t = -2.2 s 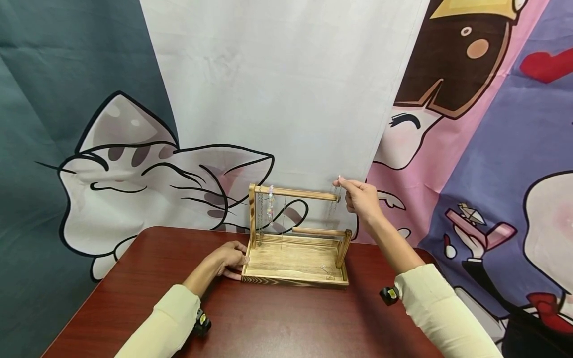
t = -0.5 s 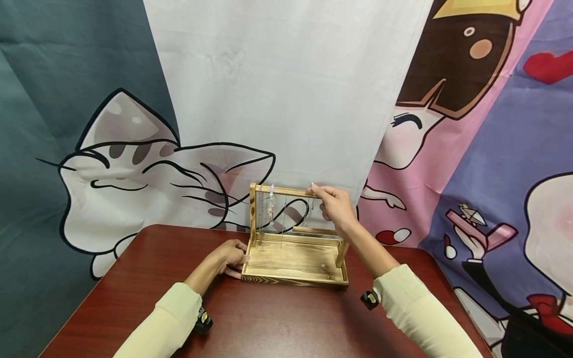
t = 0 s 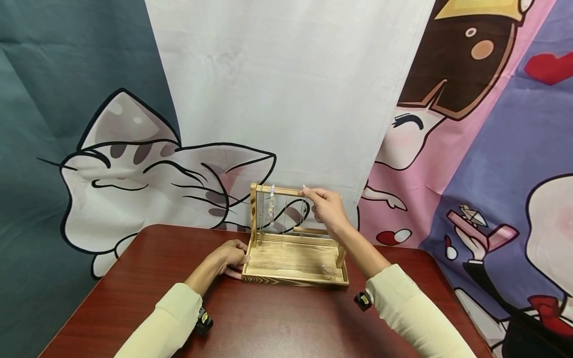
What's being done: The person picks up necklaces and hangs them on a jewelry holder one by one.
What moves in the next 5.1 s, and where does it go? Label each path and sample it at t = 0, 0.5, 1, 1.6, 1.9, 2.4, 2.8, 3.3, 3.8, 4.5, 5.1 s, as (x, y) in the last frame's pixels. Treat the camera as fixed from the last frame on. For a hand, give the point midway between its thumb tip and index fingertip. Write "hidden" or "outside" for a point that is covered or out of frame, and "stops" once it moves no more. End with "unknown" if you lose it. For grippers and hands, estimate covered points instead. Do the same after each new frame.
right hand: (301, 192) (293, 198) (295, 202) (301, 210) (303, 213) (304, 219) (304, 228) (306, 243) (301, 250) (297, 257) (290, 255)

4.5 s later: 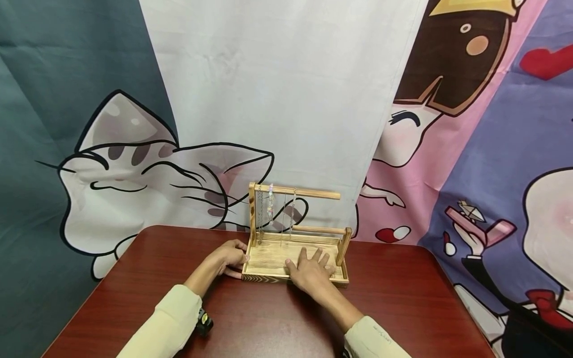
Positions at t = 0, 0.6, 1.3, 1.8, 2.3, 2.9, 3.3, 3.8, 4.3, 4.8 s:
thin chain necklace with small pendant: (327, 267) (327, 267) (327, 267) (327, 267) (327, 267) (298, 257) stops
right hand: (296, 256) (290, 254) (265, 252) (294, 249) (305, 264) (304, 261) (306, 264) (305, 256) (306, 256) (320, 260)

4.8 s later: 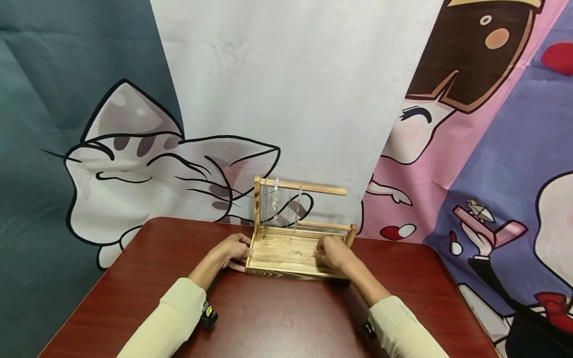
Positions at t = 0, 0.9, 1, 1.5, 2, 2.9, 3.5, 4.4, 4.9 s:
thin chain necklace with small pendant: (303, 253) (303, 253) (302, 253) (302, 252) (300, 253) (304, 254) (309, 251) (321, 239) (325, 225)
right hand: (324, 256) (312, 252) (313, 252) (310, 250) (307, 255) (312, 251) (310, 242) (319, 223) (327, 211)

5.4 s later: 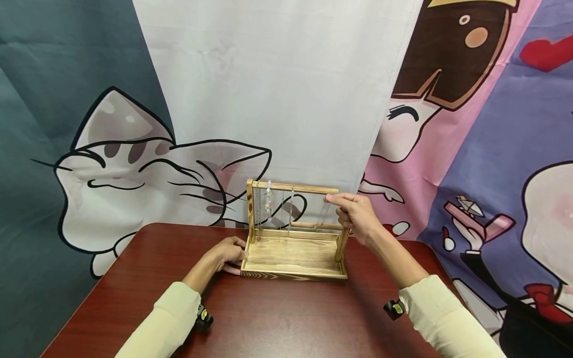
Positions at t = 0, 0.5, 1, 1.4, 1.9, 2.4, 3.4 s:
thin chain necklace with small pendant: (323, 215) (333, 205) (340, 202) (333, 201) (328, 200) (319, 200) (304, 204)
right hand: (327, 200) (337, 187) (342, 184) (338, 183) (330, 184) (318, 184) (301, 193)

